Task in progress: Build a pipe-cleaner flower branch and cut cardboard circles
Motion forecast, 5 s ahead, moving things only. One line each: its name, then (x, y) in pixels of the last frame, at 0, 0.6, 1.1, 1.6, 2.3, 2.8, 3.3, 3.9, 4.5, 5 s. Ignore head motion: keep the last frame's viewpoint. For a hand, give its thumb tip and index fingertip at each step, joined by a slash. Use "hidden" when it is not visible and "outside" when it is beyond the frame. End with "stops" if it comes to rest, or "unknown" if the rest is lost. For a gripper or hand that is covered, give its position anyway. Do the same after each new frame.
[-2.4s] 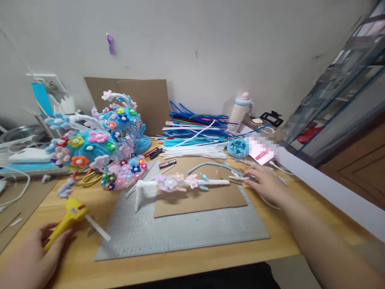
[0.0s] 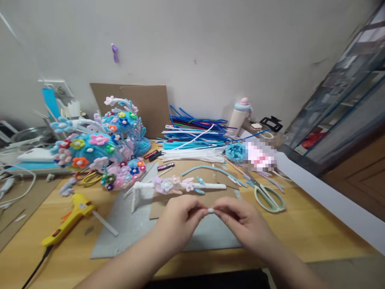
white pipe cleaner piece with rolled bud: (211, 210) (173, 224) (170, 220) (169, 221) (171, 224) (174, 225) (172, 223) (174, 246) (183, 258) (178, 262)
left hand: (206, 209)/(206, 215) (170, 225)/(170, 229) (164, 222)/(166, 227) (165, 223)/(167, 226) (166, 228)/(170, 233) (168, 229)/(170, 237) (169, 223)/(169, 229) (166, 276)/(172, 281) (174, 253)/(180, 241) (168, 239)/(175, 243)
right hand: (216, 211)/(212, 215) (181, 230)/(178, 236) (178, 231)/(174, 235) (177, 238)/(174, 243) (178, 223)/(176, 231) (178, 224)/(178, 235) (177, 233)/(173, 243) (170, 275)/(176, 274) (182, 248)/(188, 253) (170, 238)/(182, 243)

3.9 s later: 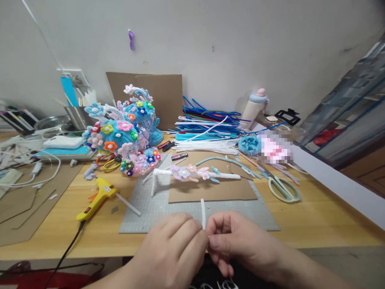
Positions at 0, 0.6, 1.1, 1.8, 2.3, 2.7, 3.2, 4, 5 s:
pale green scissors: (277, 185) (277, 185) (277, 185) (277, 185) (277, 185) (277, 185) (277, 185) (277, 185) (306, 169)
white pipe cleaner piece with rolled bud: (204, 221) (215, 230) (209, 234) (200, 222) (202, 235) (197, 230) (197, 233) (231, 202) (239, 181)
left hand: (200, 244)/(205, 248) (207, 225)/(210, 216) (198, 214)/(204, 218) (200, 232)/(195, 227) (195, 235)/(202, 242) (199, 224)/(198, 214) (196, 229)/(204, 230) (228, 203)/(226, 205) (244, 187)/(240, 186)
right hand: (207, 242)/(207, 244) (214, 222)/(218, 227) (202, 213)/(210, 219) (206, 227)/(210, 232) (202, 237)/(208, 242) (204, 223)/(208, 228) (203, 227)/(208, 231) (225, 204)/(224, 213) (305, 170)/(290, 171)

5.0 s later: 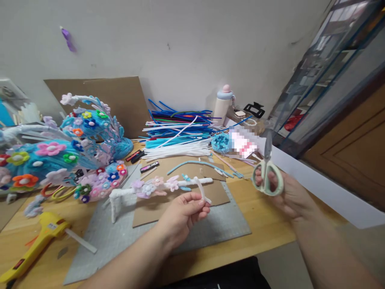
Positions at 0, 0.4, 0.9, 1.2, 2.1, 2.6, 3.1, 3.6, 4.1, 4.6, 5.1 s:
pale green scissors: (267, 169) (242, 214) (238, 223) (238, 223) (236, 222) (237, 222) (246, 208) (248, 212) (251, 210) (250, 207) (242, 184)
white pipe cleaner piece with rolled bud: (202, 193) (204, 181) (216, 186) (225, 190) (224, 188) (228, 188) (237, 173) (238, 173) (238, 173) (204, 203) (164, 236)
left hand: (207, 201)/(203, 200) (205, 191)/(203, 190) (214, 200)/(213, 200) (222, 203)/(214, 202) (220, 194)/(215, 198) (220, 198)/(216, 200) (231, 177)/(230, 184) (232, 188)/(229, 188) (234, 189)/(226, 187) (232, 183)/(226, 186) (160, 235)/(159, 245)
right hand: (266, 170)/(256, 170) (235, 226)/(236, 216) (230, 237)/(233, 229) (230, 233)/(237, 228) (225, 222)/(235, 228) (228, 218)/(236, 225) (233, 204)/(246, 214) (233, 205)/(244, 211) (241, 205)/(242, 215) (234, 203)/(247, 212) (245, 186)/(248, 188)

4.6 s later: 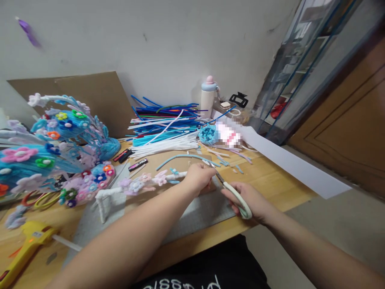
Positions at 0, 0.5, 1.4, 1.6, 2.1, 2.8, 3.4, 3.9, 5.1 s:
pale green scissors: (232, 193) (229, 173) (226, 177) stops
white pipe cleaner piece with rolled bud: (188, 194) (151, 230) hidden hidden hidden hidden hidden (113, 265) hidden
left hand: (216, 173)/(210, 176) (147, 230)/(146, 240) (107, 256)/(111, 264) (113, 255)/(115, 262) (108, 258)/(108, 270) (111, 257)/(113, 257) (112, 261)/(115, 264) (111, 268)/(113, 269) (106, 258)/(110, 265)
right hand: (218, 192)/(230, 198) (230, 174)/(233, 177) (219, 182)/(219, 178) (216, 184)/(216, 182) (200, 198)/(199, 197) (202, 204)/(201, 203) (202, 205)/(202, 204) stops

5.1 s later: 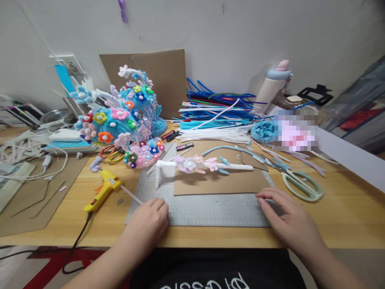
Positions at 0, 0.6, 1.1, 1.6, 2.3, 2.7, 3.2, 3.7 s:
white pipe cleaner piece with rolled bud: hidden hidden hidden hidden hidden (169, 212) (185, 210) (203, 206)
left hand: (161, 213)/(163, 219) (163, 214)/(165, 218) (164, 214)/(168, 219) (163, 216)/(167, 223) (167, 223)/(172, 225) (164, 221)/(168, 214) (187, 211)/(183, 216) (204, 205)/(200, 209)
right hand: (261, 200)/(258, 200) (259, 200)/(257, 200) (260, 202)/(257, 201) (262, 202)/(260, 201) (256, 202)/(253, 201) (242, 199)/(239, 198) (209, 204)/(206, 206) (205, 205)/(204, 207)

